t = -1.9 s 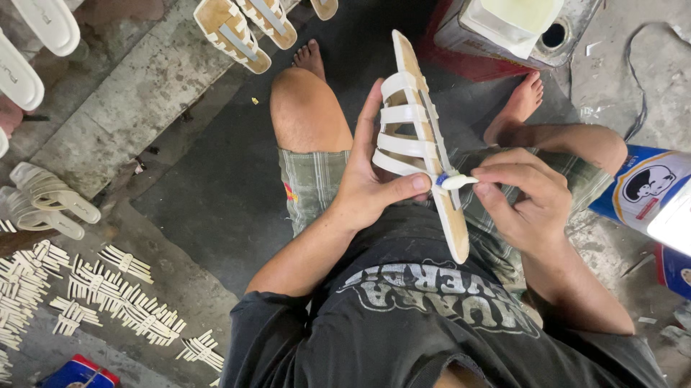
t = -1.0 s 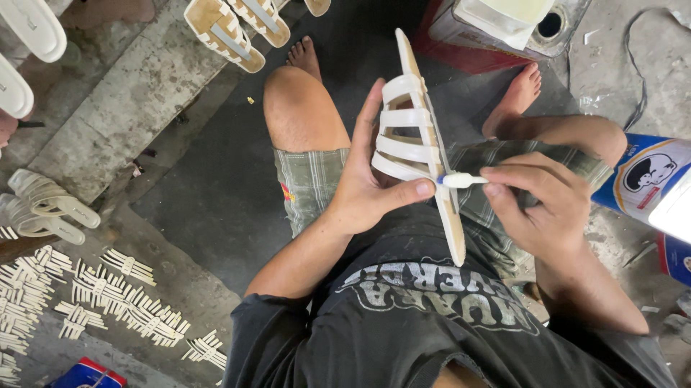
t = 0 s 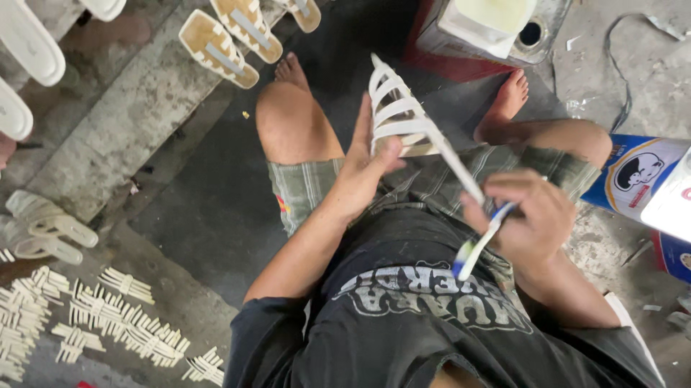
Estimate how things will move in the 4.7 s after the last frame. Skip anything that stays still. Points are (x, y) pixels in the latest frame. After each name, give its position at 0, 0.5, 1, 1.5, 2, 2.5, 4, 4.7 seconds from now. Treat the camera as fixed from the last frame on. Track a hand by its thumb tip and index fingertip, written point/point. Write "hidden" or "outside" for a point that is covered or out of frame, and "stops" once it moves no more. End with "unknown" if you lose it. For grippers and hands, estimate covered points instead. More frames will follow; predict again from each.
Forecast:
white strappy sandal with tan underside: (421, 127) (415, 127) (397, 132) (404, 123) (403, 123) (403, 122) (436, 179) (419, 192)
white and blue toothbrush: (486, 235) (525, 55) (557, 45) (465, 184) (464, 198) (462, 210) (496, 122) (473, 149)
left hand: (403, 137)/(368, 86) (424, 159)/(392, 98) (401, 159)/(385, 144) (415, 160)/(420, 180) (409, 154)/(418, 170) (412, 158)/(412, 159) (425, 189)/(434, 128) (417, 180)/(431, 112)
right hand: (460, 191)/(490, 187) (524, 66)/(534, 54) (551, 51)/(549, 32) (472, 187)/(473, 176) (469, 196)/(477, 190) (468, 205)/(473, 197) (497, 126)/(507, 118) (486, 142)/(493, 136)

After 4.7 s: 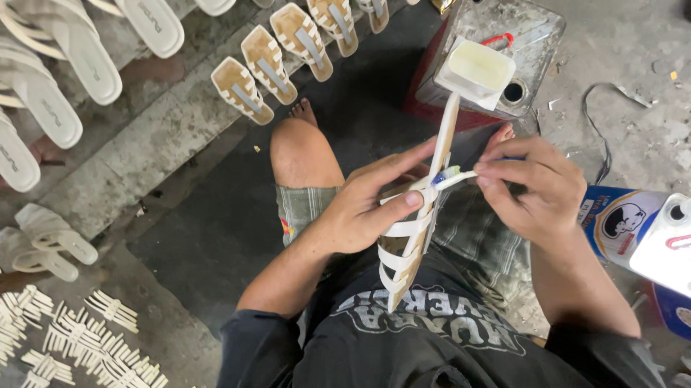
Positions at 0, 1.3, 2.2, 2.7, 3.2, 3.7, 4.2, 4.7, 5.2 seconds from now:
white strappy sandal with tan underside: (421, 210) (397, 201) (420, 206) (420, 209) (418, 205) (415, 193) (416, 194) (415, 188) (418, 193)
white and blue toothbrush: (470, 175) (511, 79) (457, 182) (461, 189) (460, 198) (457, 220) (464, 215) stops
left hand: (419, 199)/(432, 140) (379, 174)/(389, 182) (405, 182)/(415, 189) (406, 185)/(417, 191) (408, 188)/(417, 189) (401, 180)/(413, 175) (405, 186)/(413, 181) (404, 188)/(410, 183) (407, 192)/(414, 185)
right hand: (482, 170)/(487, 163) (508, 78)/(506, 68) (461, 184)/(464, 176) (468, 186)/(470, 179) (464, 197)/(467, 190) (463, 217)/(469, 210) (470, 211)/(475, 205) (473, 220)/(475, 213) (471, 216)/(472, 208)

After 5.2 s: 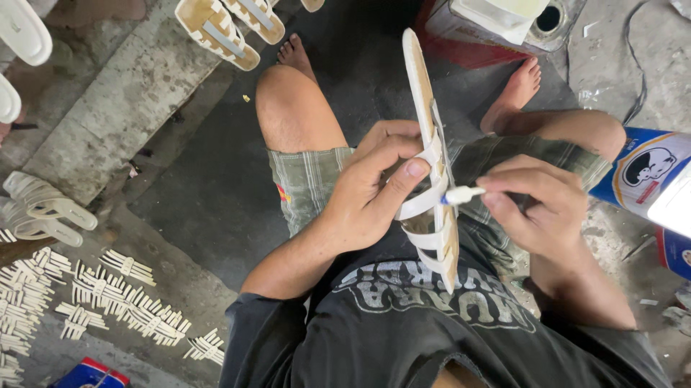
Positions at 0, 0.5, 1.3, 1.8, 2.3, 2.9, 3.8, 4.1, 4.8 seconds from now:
white strappy sandal with tan underside: (434, 167) (442, 185) (409, 137) (430, 130) (428, 131) (425, 133) (419, 130) (413, 128) (453, 115)
white and blue toothbrush: (478, 192) (478, 168) (554, 41) (476, 180) (473, 182) (474, 189) (468, 199) (501, 130) (618, 50)
left hand: (421, 167)/(429, 157) (424, 177)/(429, 174) (391, 169)/(399, 122) (422, 190)/(425, 130) (421, 188)/(422, 128) (419, 184)/(420, 129) (410, 179)/(413, 121) (375, 151)/(389, 111) (456, 214)/(447, 194)
right hand: (487, 190)/(490, 182) (486, 165)/(495, 159) (557, 46)/(555, 37) (482, 180)/(487, 171) (480, 182)/(489, 174) (481, 185)/(491, 181) (475, 195)/(478, 186) (492, 146)/(479, 146) (511, 121)/(544, 85)

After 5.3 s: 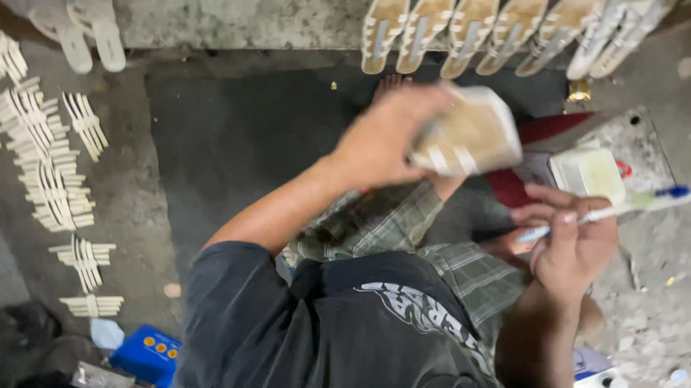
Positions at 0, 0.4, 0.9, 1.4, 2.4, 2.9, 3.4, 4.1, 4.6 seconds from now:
white strappy sandal with tan underside: (464, 131) (299, 14) (314, 12) (342, 26) stops
white and blue toothbrush: (599, 213) (535, 222) (502, 209) (478, 215) (463, 216) (558, 245) (571, 256) (594, 276) (619, 291)
white strappy sandal with tan underside: (103, 30) (103, 30) (103, 30) (184, 51) (391, 104) (502, 212) (533, 260) (607, 221) (613, 226)
left hand: (431, 170)/(444, 101) (322, 36)/(262, 0) (329, 27)/outside (194, 52)/(164, 41) (381, 200)/(390, 170) (488, 147)/(532, 158) (521, 247)/(523, 204) (558, 272)/(595, 255) (551, 276)/(597, 282)
right hand: (566, 213)/(569, 213) (513, 207)/(511, 216) (480, 198)/(483, 203) (456, 204)/(456, 215) (425, 206)/(439, 180) (545, 258)/(562, 249) (645, 225)/(642, 213) (593, 292)/(604, 280) (620, 302)/(641, 300)

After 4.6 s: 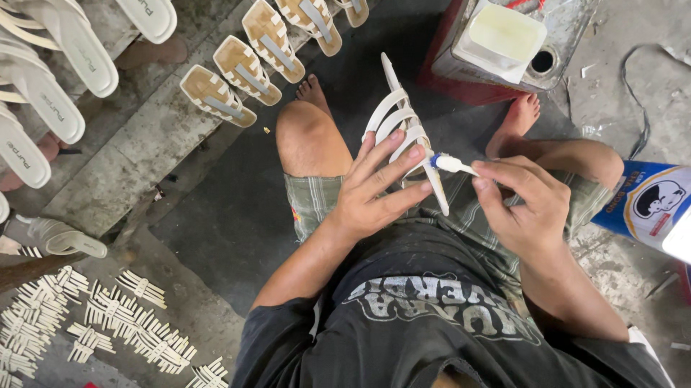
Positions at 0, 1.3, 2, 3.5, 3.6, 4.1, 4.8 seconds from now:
white and blue toothbrush: (468, 169) (464, 191) (514, 53) (458, 178) (457, 184) (509, 145) (525, 79)
white strappy sandal with tan underside: (410, 131) (438, 188) (401, 187) (418, 204) (416, 203) (409, 195) (394, 195)
left hand: (421, 194)/(429, 183) (438, 234)/(425, 172) (361, 148)/(381, 134) (415, 204)/(411, 142) (415, 203)/(410, 140) (390, 175)/(393, 130) (363, 148)/(382, 131)
right hand: (479, 175)/(483, 165) (471, 192)/(478, 184) (525, 54)/(517, 46) (465, 177)/(468, 169) (465, 180)/(470, 173) (510, 142)/(516, 136) (536, 82)/(536, 76)

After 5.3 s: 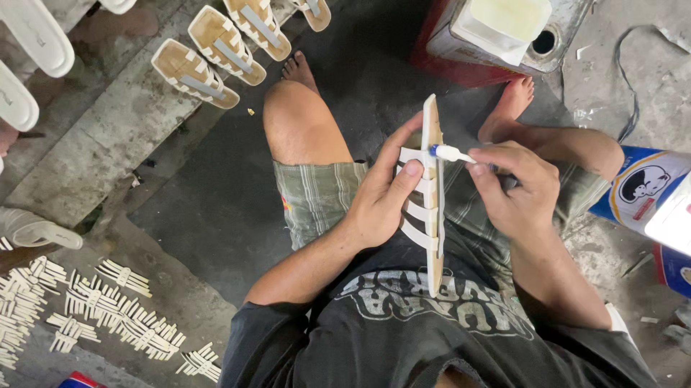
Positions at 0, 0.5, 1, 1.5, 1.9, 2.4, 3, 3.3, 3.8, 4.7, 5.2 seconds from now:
white and blue toothbrush: (469, 158) (460, 169) (466, 175) (458, 198) (465, 196) (439, 250) (509, 30) (532, 70) (456, 172) (465, 187) (510, 122)
white strappy sandal with tan underside: (430, 196) (420, 204) (423, 206) (422, 202) (421, 205) (402, 221) (401, 207) (395, 182) (420, 185) (414, 182) (429, 227)
left hand: (416, 165)/(417, 119) (408, 174)/(409, 126) (411, 175)/(412, 128) (399, 163)/(404, 117) (402, 166)/(404, 118) (366, 174)/(384, 143) (381, 183)/(386, 129) (378, 168)/(362, 112) (414, 195)/(390, 115) (411, 186)/(382, 113) (412, 254)/(412, 150)
right hand: (472, 162)/(477, 155) (472, 170)/(476, 163) (476, 176)/(479, 169) (466, 194)/(471, 187) (477, 189)/(480, 187) (447, 240)/(445, 233) (517, 34)/(512, 26) (535, 69)/(535, 60) (464, 176)/(465, 166) (478, 185)/(477, 177) (511, 134)/(521, 128)

